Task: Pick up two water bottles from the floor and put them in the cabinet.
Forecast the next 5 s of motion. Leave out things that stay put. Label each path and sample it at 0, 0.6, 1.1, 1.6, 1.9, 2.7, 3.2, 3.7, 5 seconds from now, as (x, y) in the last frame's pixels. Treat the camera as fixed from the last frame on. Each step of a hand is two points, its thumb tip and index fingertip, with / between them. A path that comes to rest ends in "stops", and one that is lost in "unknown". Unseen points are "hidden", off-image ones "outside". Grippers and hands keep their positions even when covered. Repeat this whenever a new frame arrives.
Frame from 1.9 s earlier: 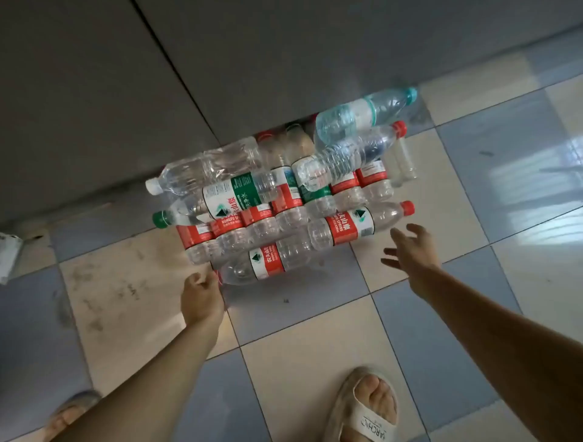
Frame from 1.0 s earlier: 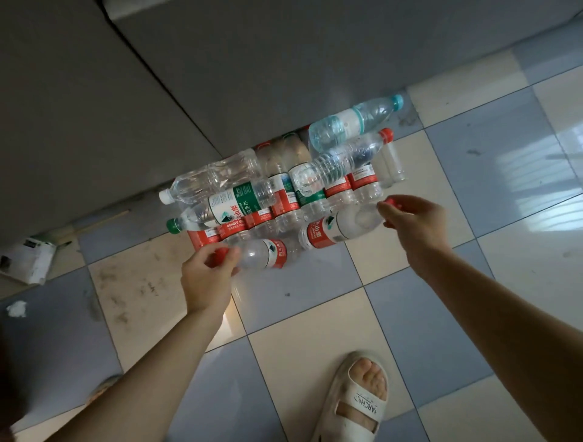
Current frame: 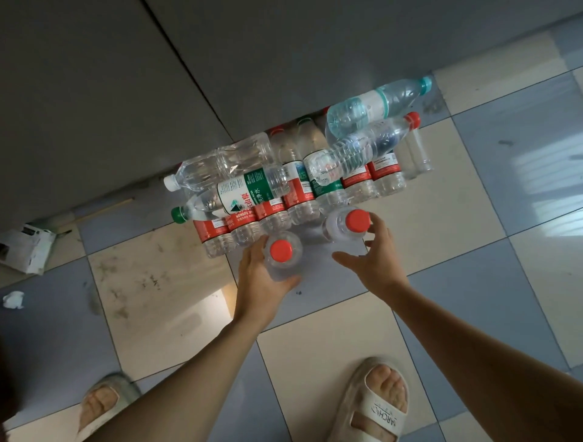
red-label water bottle: (283, 251) (276, 245) outside hidden hidden hidden hidden hidden hidden
red-label water bottle: (346, 225) (363, 228) hidden hidden hidden hidden hidden hidden hidden
left hand: (304, 276)/(272, 235) (300, 258)/(276, 235) unknown
right hand: (331, 255)/(364, 214) (331, 246)/(352, 227) unknown

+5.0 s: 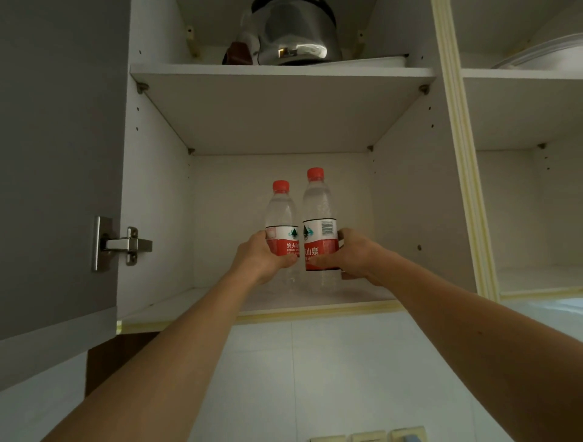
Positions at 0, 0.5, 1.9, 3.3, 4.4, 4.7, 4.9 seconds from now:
left hand: (299, 256)/(285, 237) (294, 229)/(280, 236) unknown
right hand: (307, 260)/(321, 244) (364, 251)/(370, 237) unknown

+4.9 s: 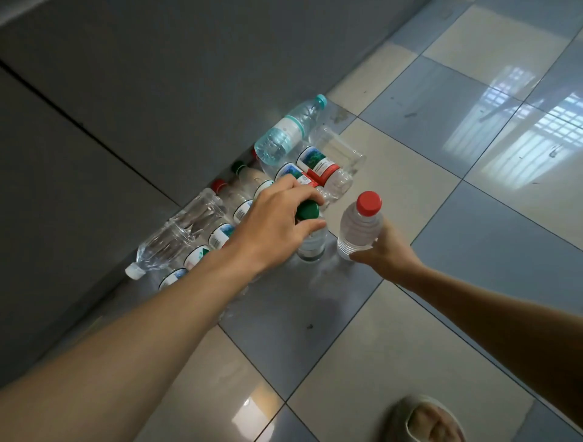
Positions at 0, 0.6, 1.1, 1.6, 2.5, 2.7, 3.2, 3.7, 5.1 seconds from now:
green-label water bottle: (311, 235) (309, 230) (307, 232) (195, 126) hidden hidden hidden hidden hidden
unlabeled ribbed bottle with red cap: (360, 228) (364, 228) (357, 222) (349, 106) hidden hidden hidden hidden hidden
left hand: (322, 221)/(319, 202) (330, 250)/(306, 220) (326, 241)/(311, 225) (263, 142)/(199, 114) unknown
right hand: (347, 254)/(353, 217) (347, 255)/(355, 218) (342, 248)/(346, 218) (319, 173)/(327, 116) unknown

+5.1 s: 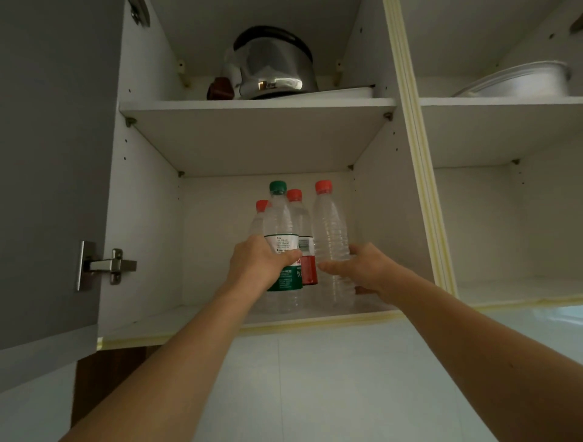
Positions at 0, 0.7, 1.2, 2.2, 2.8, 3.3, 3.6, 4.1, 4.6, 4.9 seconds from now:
left hand: (300, 251)/(284, 250) (320, 228)/(297, 247) outside unknown
right hand: (315, 263)/(325, 260) (367, 253)/(376, 235) outside unknown

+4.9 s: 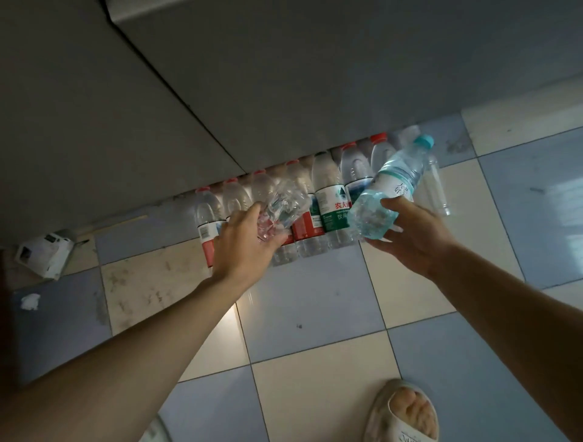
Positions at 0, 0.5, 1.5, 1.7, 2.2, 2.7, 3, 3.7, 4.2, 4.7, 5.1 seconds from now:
clear bottle with white cap: (273, 217) (292, 317) (259, 295) (259, 295) (258, 295) (114, 319) hidden hidden hidden hidden hidden
teal water bottle: (390, 189) (366, 257) (317, 280) (313, 295) (306, 292) (219, 332) hidden hidden hidden hidden hidden
left hand: (286, 231)/(265, 206) (304, 273)/(303, 284) (224, 288)/(246, 304) (242, 322)/(233, 309) (279, 309)/(253, 275) (155, 360)/(101, 291) unknown
right hand: (381, 207)/(375, 203) (352, 308)/(358, 259) (303, 298)/(324, 263) (297, 310)/(321, 266) (294, 312)/(305, 270) (205, 364)/(232, 284) unknown

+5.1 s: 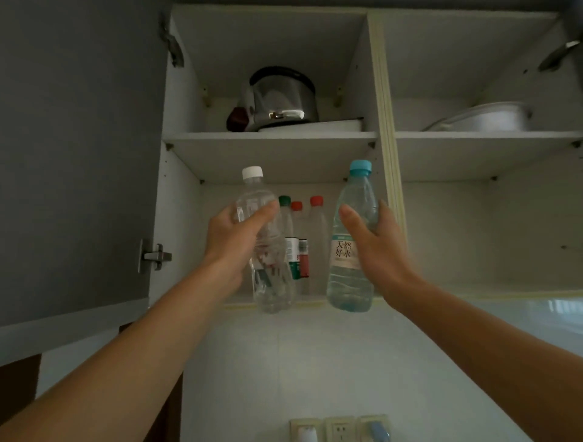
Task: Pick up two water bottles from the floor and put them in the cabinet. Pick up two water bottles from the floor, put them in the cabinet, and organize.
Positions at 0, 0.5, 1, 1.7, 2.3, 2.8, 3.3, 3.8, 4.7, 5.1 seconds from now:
clear bottle with white cap: (264, 241) (259, 247) (263, 248) (282, 249) (295, 258) hidden hidden hidden hidden hidden
teal water bottle: (353, 239) (328, 246) (326, 247) (322, 248) (336, 253) hidden hidden hidden hidden hidden
left hand: (274, 202)/(268, 203) (270, 217)/(263, 218) (279, 271)/(267, 252) (295, 269)/(286, 256) (353, 275)/(354, 303) outside unknown
right hand: (344, 205)/(352, 200) (316, 223)/(343, 212) (323, 274)/(329, 262) (317, 271)/(326, 261) (404, 304)/(401, 310) outside unknown

